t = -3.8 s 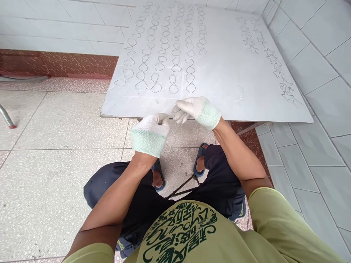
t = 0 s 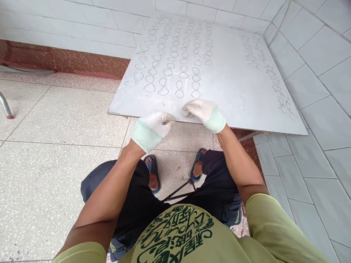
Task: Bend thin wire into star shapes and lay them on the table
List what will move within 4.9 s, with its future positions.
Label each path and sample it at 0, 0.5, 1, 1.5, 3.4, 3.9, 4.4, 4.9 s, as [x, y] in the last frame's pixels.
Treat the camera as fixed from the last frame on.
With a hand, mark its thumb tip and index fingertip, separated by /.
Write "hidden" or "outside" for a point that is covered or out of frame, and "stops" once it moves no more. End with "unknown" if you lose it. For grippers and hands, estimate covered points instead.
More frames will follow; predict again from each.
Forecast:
thin metal wire: [179, 119] [181, 118] [177, 117] [176, 118] [175, 112] [173, 117] [176, 115] [173, 121]
right hand: [182, 106]/[184, 113] [182, 110]/[186, 118] [177, 113]/[180, 120] [177, 116]/[180, 122] [177, 112]/[181, 121] [173, 117]/[175, 123] [177, 113]/[179, 122] [176, 119]/[182, 128]

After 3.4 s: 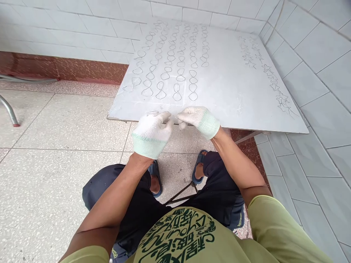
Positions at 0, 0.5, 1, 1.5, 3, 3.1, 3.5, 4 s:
thin metal wire: [173, 115] [171, 120] [173, 119] [171, 124] [173, 122] stops
left hand: [169, 120]/[172, 125] [166, 119]/[172, 128] [169, 121]/[176, 125] [172, 125]/[172, 133] unknown
right hand: [174, 115]/[179, 124] [171, 120]/[173, 126] [174, 116]/[177, 125] [174, 122]/[180, 131] [173, 121]/[180, 131] [172, 122]/[183, 131] [171, 121]/[173, 127] [175, 118]/[179, 126]

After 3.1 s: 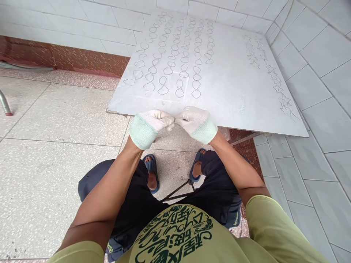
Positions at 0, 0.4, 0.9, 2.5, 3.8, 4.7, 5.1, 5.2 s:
thin metal wire: [174, 119] [175, 116] [176, 118] [175, 117] [178, 111] [175, 114] stops
right hand: [174, 119]/[184, 129] [173, 118]/[175, 125] [177, 115]/[181, 124] [178, 117]/[180, 124] [180, 110]/[182, 117] [176, 113]/[178, 121] stops

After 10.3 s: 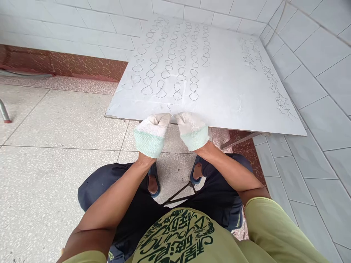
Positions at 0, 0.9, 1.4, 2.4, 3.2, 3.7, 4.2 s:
thin metal wire: [171, 110] [169, 107] [165, 108] [166, 110] [163, 107] [167, 110] [159, 111]
left hand: [168, 115]/[168, 126] [170, 117]/[169, 124] [168, 112]/[164, 124] [171, 116]/[164, 125] [167, 114]/[164, 121] [170, 117]/[169, 114] [172, 117]/[168, 121]
right hand: [172, 116]/[171, 120] [173, 113]/[173, 124] [172, 113]/[172, 124] [174, 115]/[169, 115] [170, 119]/[177, 134] [171, 116]/[173, 126] [167, 120]/[170, 134]

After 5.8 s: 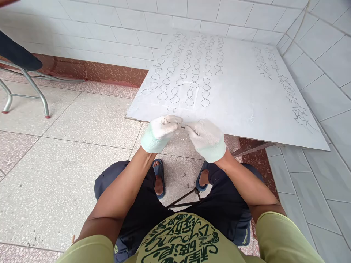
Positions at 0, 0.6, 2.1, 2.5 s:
thin metal wire: [175, 114] [172, 112] [182, 117] [182, 119]
left hand: [181, 125]/[177, 128] [179, 123]/[176, 127] [185, 127]/[180, 132] [189, 127]/[182, 135]
right hand: [186, 126]/[182, 133] [185, 128]/[179, 135] [186, 132]/[187, 139] [189, 135]/[188, 139]

